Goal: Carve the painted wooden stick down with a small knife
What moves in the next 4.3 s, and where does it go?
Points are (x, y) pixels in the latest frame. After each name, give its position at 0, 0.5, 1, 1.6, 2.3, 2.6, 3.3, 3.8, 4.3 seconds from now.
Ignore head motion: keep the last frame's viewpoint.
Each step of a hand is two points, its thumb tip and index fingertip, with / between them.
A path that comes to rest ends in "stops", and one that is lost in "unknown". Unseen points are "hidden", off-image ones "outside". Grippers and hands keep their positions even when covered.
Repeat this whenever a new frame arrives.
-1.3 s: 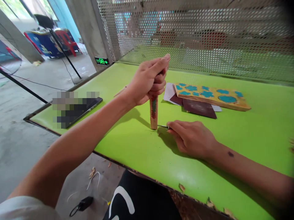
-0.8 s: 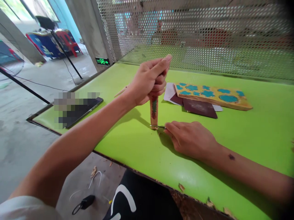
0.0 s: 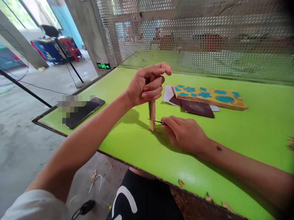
small knife with dark red handle: (164, 123) (166, 122) (163, 117) (165, 119) (164, 117) (166, 124) (165, 119) (169, 121) (165, 124)
left hand: (164, 68)/(168, 73) (163, 67)/(166, 75) (171, 65)/(168, 75) (169, 67)/(165, 76) (169, 69)/(165, 75) (167, 67)/(162, 76) stops
right hand: (164, 126)/(162, 124) (164, 124)/(162, 121) (163, 122)/(161, 116) (165, 124)/(165, 124) (164, 121)/(163, 119) (167, 126)/(166, 126) (165, 123)/(164, 122) (168, 124)/(166, 121) (165, 127)/(165, 127)

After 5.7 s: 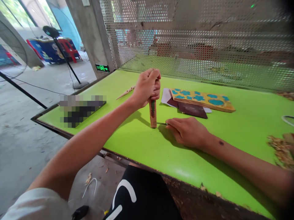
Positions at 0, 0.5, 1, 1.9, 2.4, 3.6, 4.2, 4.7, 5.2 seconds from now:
painted wooden stick: (153, 105) (158, 105) (199, 144) (146, 88) (151, 96) (153, 98) (161, 99) (167, 107) (173, 99)
small knife with dark red handle: (168, 124) hidden outside hidden outside (290, 114) (184, 101) (195, 95) (199, 97)
left hand: (162, 69)/(157, 76) (175, 71)/(170, 84) (261, 139)/(225, 146) (149, 68)/(154, 74) (160, 76)/(161, 83) (165, 76)/(165, 85) (173, 97)/(168, 102) (174, 105)/(172, 111) (166, 103)/(163, 100)

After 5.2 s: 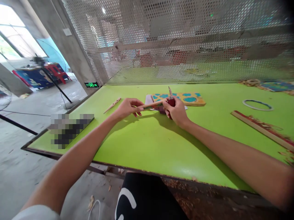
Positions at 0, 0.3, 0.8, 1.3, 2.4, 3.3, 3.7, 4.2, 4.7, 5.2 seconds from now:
painted wooden stick: (152, 105) (143, 103) (139, 110) (139, 109) (141, 109) (153, 99) (148, 121) (139, 115) stops
small knife with dark red handle: (171, 100) (161, 107) (153, 115) (149, 111) (148, 104) (182, 84) (167, 90) (147, 119) (148, 117) (148, 127)
left hand: (146, 110)/(144, 108) (133, 91)/(129, 90) (138, 92)/(139, 86) (139, 91)/(142, 86) (144, 94)/(147, 87) (143, 101)/(137, 101) (153, 110)/(154, 95) (141, 94)/(139, 94) (141, 93)/(142, 92) (141, 93)/(139, 93)
right hand: (162, 101)/(166, 102) (155, 110)/(159, 111) (150, 118)/(153, 119) (147, 115)/(147, 113) (145, 107)/(148, 108) (167, 85)/(175, 86) (158, 94)/(161, 91) (148, 122)/(147, 118) (147, 120)/(150, 121) (147, 129)/(151, 129)

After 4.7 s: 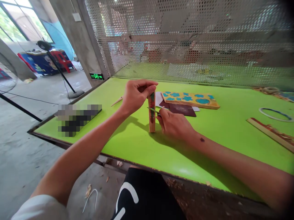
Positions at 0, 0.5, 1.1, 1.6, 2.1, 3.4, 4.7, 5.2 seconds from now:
small knife with dark red handle: (159, 114) (157, 124) (159, 114) (157, 117) (158, 124) (160, 118) (162, 125) (161, 116)
left hand: (158, 87)/(158, 86) (158, 87)/(156, 87) (156, 70)/(155, 89) (150, 64)/(150, 88) (152, 64)/(150, 89) (171, 73)/(165, 90) (167, 73)/(160, 89) (164, 72)/(159, 87)
right hand: (158, 117)/(160, 118) (157, 126)/(160, 127) (160, 115)/(161, 116) (160, 119)/(160, 119) (162, 125)/(162, 125) (162, 118)/(163, 118) (163, 125)/(164, 125) (162, 118)/(163, 118)

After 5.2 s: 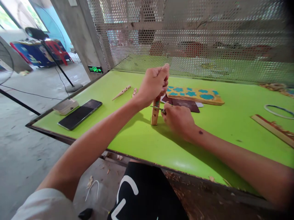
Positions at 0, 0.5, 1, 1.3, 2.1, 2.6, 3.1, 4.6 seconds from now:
small knife with dark red handle: (164, 111) (162, 115) (166, 119) (162, 112) (163, 113) (163, 114) (162, 114) (162, 120)
left hand: (170, 63)/(164, 80) (173, 57)/(164, 78) (163, 62)/(158, 77) (171, 63)/(164, 79) (166, 64)/(163, 76) (163, 64)/(160, 76) (164, 63)/(163, 75) (159, 64)/(156, 76)
right hand: (164, 113)/(166, 113) (165, 116)/(165, 116) (166, 120)/(169, 121) (164, 112)/(165, 112) (163, 113)/(165, 114) (165, 116)/(166, 116) (162, 115)/(163, 115) (164, 119)/(165, 121)

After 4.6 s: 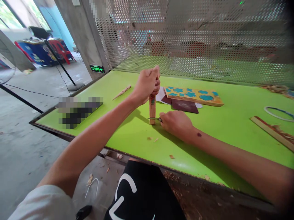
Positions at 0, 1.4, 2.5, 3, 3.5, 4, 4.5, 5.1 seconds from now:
painted wooden stick: (153, 103) (156, 101) (162, 99) (168, 103) (169, 103) (175, 106) (174, 106) (170, 110)
small knife with dark red handle: (161, 120) (185, 102) (173, 110) (172, 106) (170, 119) (178, 108) (177, 111) (175, 113)
left hand: (159, 65)/(155, 77) (167, 94)/(164, 79) (169, 91)/(169, 74) (174, 88)/(179, 76) (174, 87)/(178, 78) (190, 86)/(193, 84) (190, 89)/(189, 89) (203, 84)/(199, 95)
right hand: (163, 119)/(164, 121) (181, 102)/(181, 104) (172, 110)/(173, 112) (172, 105)/(172, 106) (171, 119)/(172, 121) (178, 108)/(178, 109) (176, 111)/(176, 114) (174, 113)/(173, 112)

